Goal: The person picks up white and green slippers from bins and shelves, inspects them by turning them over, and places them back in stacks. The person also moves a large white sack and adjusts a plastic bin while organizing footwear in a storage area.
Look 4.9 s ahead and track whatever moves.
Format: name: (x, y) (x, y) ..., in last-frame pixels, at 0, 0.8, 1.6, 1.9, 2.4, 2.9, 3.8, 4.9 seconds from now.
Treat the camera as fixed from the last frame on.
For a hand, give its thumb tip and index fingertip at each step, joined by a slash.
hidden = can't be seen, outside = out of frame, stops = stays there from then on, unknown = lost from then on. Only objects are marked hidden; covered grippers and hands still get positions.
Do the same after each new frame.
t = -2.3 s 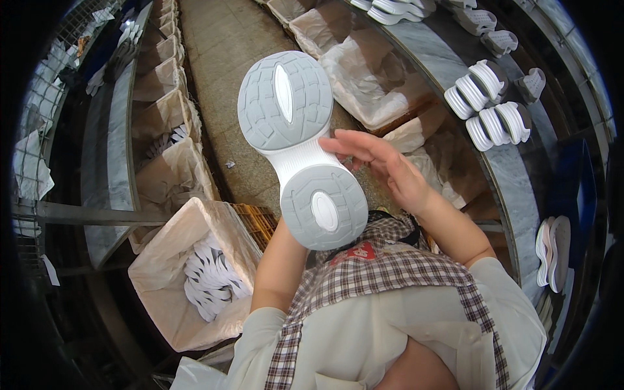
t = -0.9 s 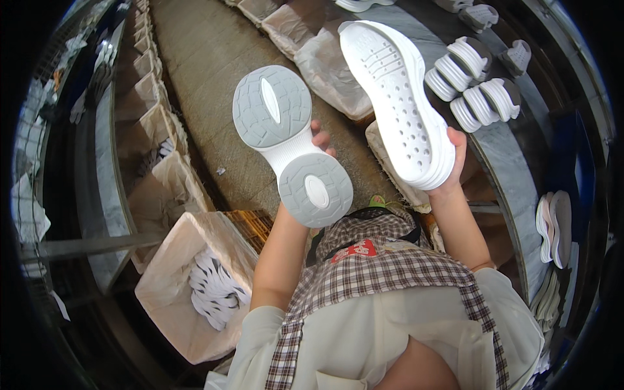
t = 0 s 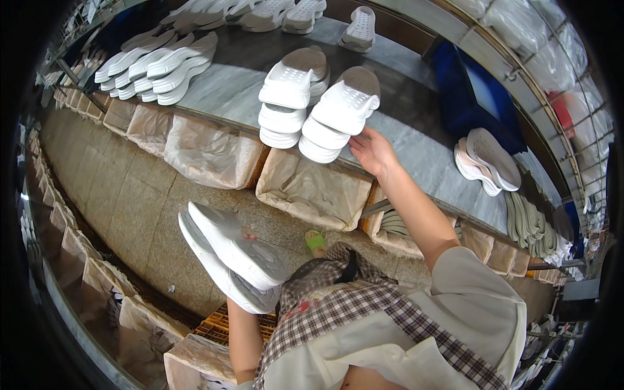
white shoe sole with grey tread: (220, 267) (213, 286) (319, 210) (329, 180) (318, 206) (313, 200) hidden hidden
white perforated shoe sole: (237, 246) (228, 269) (329, 199) (333, 170) (321, 201) (315, 195) hidden hidden
stack of white shoe soles: (339, 115) (369, 156) (341, 204) (331, 160) (324, 188) (318, 184) hidden hidden
pair of white shoe soles: (359, 29) (359, 29) (359, 29) (359, 29) (359, 29) (359, 29) (359, 29) (209, 258)
left hand: (211, 243)/(220, 229) (205, 280)/(218, 264) (307, 212)/(294, 201) (325, 184)/(323, 182) (333, 219)/(323, 214) (313, 246)/(301, 242) (260, 261)/(241, 258) (196, 264)/(201, 248)
right hand: (364, 128)/(355, 127) (393, 152)/(374, 151) (339, 197)/(333, 186) (343, 162)/(340, 147) (331, 194)/(331, 170) (322, 187)/(326, 171) (360, 59)/(370, 44) (239, 266)/(219, 236)

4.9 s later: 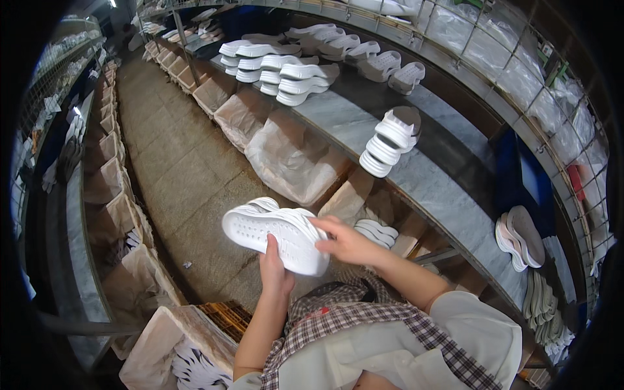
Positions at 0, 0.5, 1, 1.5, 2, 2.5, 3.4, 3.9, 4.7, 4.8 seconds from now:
pair of white shoe soles: (278, 236) (299, 241) (299, 248) (293, 242) (284, 233) (279, 231) (277, 231) (282, 226) (291, 229) (291, 229)
left hand: (269, 234)/(275, 225) (288, 246)/(305, 238) (295, 249)/(312, 240) (284, 245)/(302, 234) (271, 243)/(287, 228) (272, 244)/(286, 227) (268, 252)/(291, 228) (262, 262)/(284, 225) (277, 247)/(291, 226) (279, 246)/(292, 227)
right hand: (315, 245)/(307, 217) (302, 228)/(296, 217) (302, 232)/(297, 221) (311, 248)/(299, 231) (320, 228)/(302, 216) (327, 245)/(301, 222) (324, 255)/(304, 223) (330, 268)/(305, 228) (346, 245)/(316, 230) (347, 244)/(317, 231)

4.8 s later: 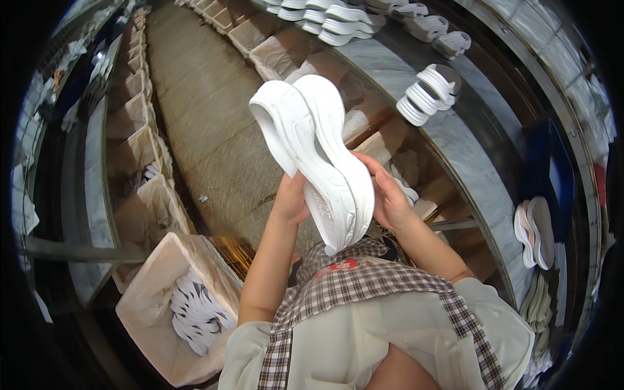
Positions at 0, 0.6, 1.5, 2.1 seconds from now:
pair of white shoe soles: (315, 161) (372, 200) (327, 219) (459, 254)
left hand: (302, 164)/(319, 149) (355, 190)/(378, 193) (315, 223)/(330, 209) (459, 241)/(466, 250)
right hand: (379, 167)/(347, 153) (457, 254)/(454, 249) (433, 225)/(428, 217) (479, 354)/(483, 347)

